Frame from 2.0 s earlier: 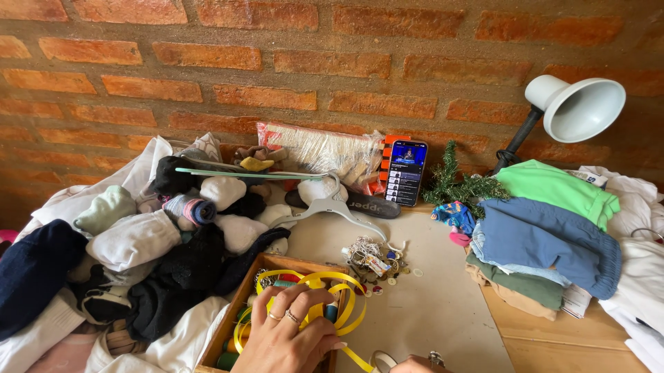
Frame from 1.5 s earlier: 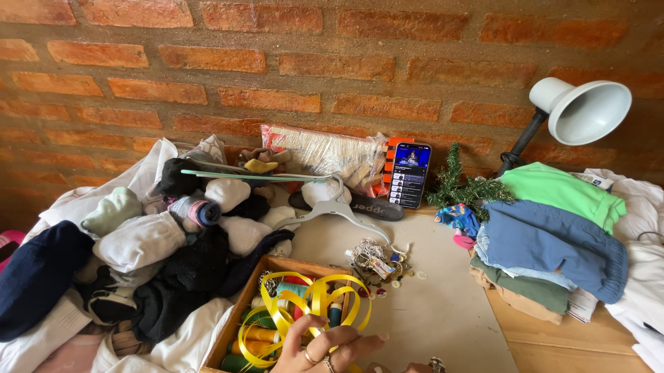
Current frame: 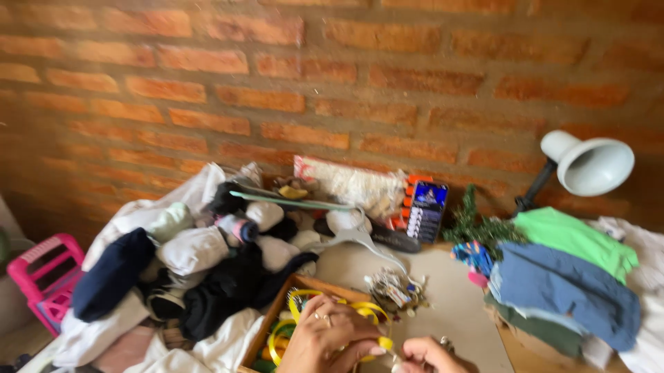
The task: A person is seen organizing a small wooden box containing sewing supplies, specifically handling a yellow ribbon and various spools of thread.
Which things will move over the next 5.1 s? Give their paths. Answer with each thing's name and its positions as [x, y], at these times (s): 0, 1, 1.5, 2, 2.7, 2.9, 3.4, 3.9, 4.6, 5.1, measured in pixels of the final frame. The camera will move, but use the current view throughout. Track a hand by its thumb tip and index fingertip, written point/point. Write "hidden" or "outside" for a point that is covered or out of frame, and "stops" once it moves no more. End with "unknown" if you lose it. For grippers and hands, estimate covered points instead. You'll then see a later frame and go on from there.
yellow ribbon: [358, 314] [341, 279] [332, 291] [338, 292] [338, 298] [353, 286] [349, 289] [354, 280] [345, 291] [346, 279]
cardboard ribbon spool ring: [390, 357] [361, 247] [351, 258] [356, 253] [352, 265] [358, 249] [359, 255] [362, 247] [355, 264] [349, 251]
left hand: [382, 344]/[383, 333] [356, 242]/[357, 231] [346, 251]/[344, 250] [349, 245]/[351, 240] [341, 257]/[340, 259] [349, 244]/[350, 237] [352, 246]/[357, 241] [349, 245]/[348, 241] [347, 251]/[356, 247] [348, 243]/[349, 242]
right hand: [402, 356]/[405, 347] [361, 261]/[366, 262] [360, 264]/[362, 261] [367, 258]/[370, 240] [362, 261]/[362, 251] [369, 256]/[370, 252] [367, 257]/[368, 254] [370, 256]/[371, 239] [365, 259]/[366, 251] [360, 263]/[361, 253]

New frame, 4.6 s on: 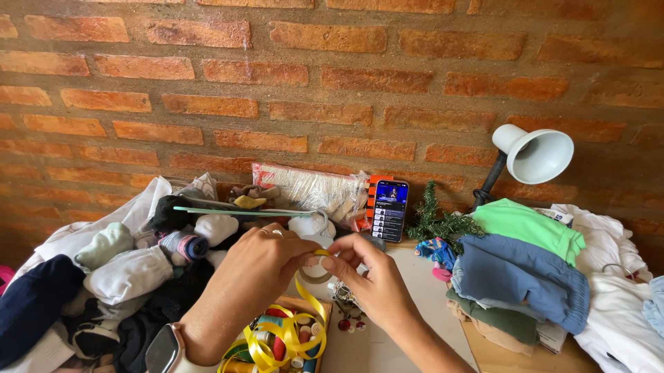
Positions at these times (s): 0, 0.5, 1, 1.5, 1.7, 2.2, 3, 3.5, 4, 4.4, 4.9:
yellow ribbon: [306, 295] [306, 284] [308, 286] [305, 285] [308, 282] [312, 281] [312, 280] [322, 278] [322, 293] [324, 289] [322, 298]
cardboard ribbon spool ring: [316, 267] [309, 255] [321, 246] [319, 251] [320, 245] [325, 243] [324, 248] [329, 245] [327, 257] [328, 250] [319, 262]
left hand: [307, 255]/[317, 250] [307, 246]/[310, 245] [312, 243]/[309, 245] [313, 243]/[314, 238] [310, 239]/[309, 239] [315, 240]/[313, 240] [314, 244]/[304, 253] [320, 247]/[307, 255] [317, 255]/[314, 252] [317, 251]/[309, 251] [311, 253]/[312, 251]
right hand: [325, 262]/[328, 254] [320, 266]/[323, 256] [323, 263]/[327, 257] [332, 254]/[334, 252] [330, 255]/[327, 257] [337, 250]/[338, 250] [337, 251]/[337, 253] [342, 247]/[339, 249] [336, 252]/[335, 248] [340, 251]/[340, 249] [331, 258]/[331, 253]

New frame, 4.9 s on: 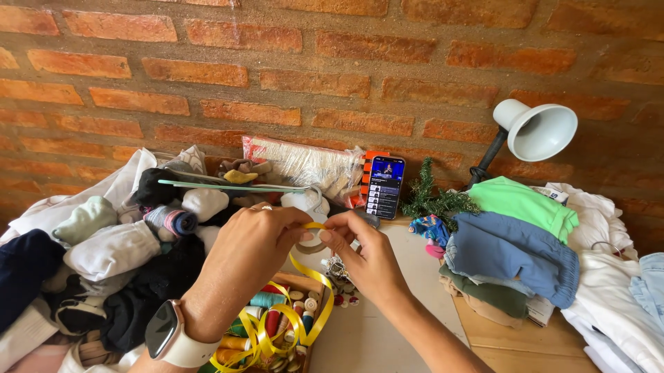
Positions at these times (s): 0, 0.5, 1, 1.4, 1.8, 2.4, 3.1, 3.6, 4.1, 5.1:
yellow ribbon: [313, 275] [319, 264] [321, 263] [316, 261] [308, 266] [304, 263] [304, 264] [307, 266] [316, 273] [275, 263]
cardboard ribbon spool ring: [310, 238] [315, 227] [318, 224] [315, 229] [317, 236] [313, 238] [312, 229] [316, 227] [319, 224] [292, 223]
left hand: [302, 229]/[303, 227] [303, 225]/[297, 230] [306, 221]/[296, 233] [308, 225]/[304, 227] [306, 230]/[305, 226] [299, 233]/[300, 234] [301, 228]/[297, 228] [299, 223]/[293, 235] [305, 225]/[298, 229] [280, 217]/[275, 226]
right hand: [323, 234]/[323, 229] [326, 233]/[325, 224] [328, 229]/[326, 232] [326, 231]/[326, 233] [323, 234]/[324, 226] [321, 236]/[321, 224] [324, 235]/[323, 226] [321, 235]/[321, 235] [320, 235]/[319, 241] [295, 236]/[304, 233]

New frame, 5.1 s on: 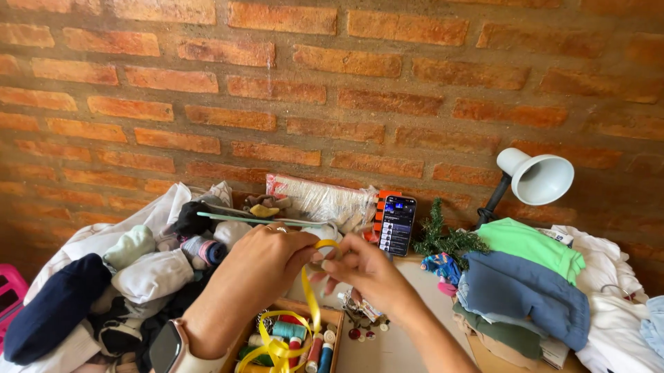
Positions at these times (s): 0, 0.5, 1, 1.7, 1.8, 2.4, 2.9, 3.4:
yellow ribbon: [308, 290] [306, 290] [307, 285] [304, 282] [309, 281] [315, 286] [316, 284] [317, 275]
left hand: [314, 248]/[309, 256] [308, 245]/[306, 240] [310, 248]/[308, 245] [305, 252]/[298, 258] [305, 250]/[302, 252] [320, 264]/[314, 238] [319, 256]/[312, 252] [316, 245]/[316, 234]
right hand: [327, 266]/[333, 263] [321, 257]/[321, 261] [326, 254]/[325, 252] [327, 253]/[325, 253] [329, 252]/[325, 250] [331, 253]/[331, 248] [331, 254]/[336, 249] [340, 244]/[338, 245]

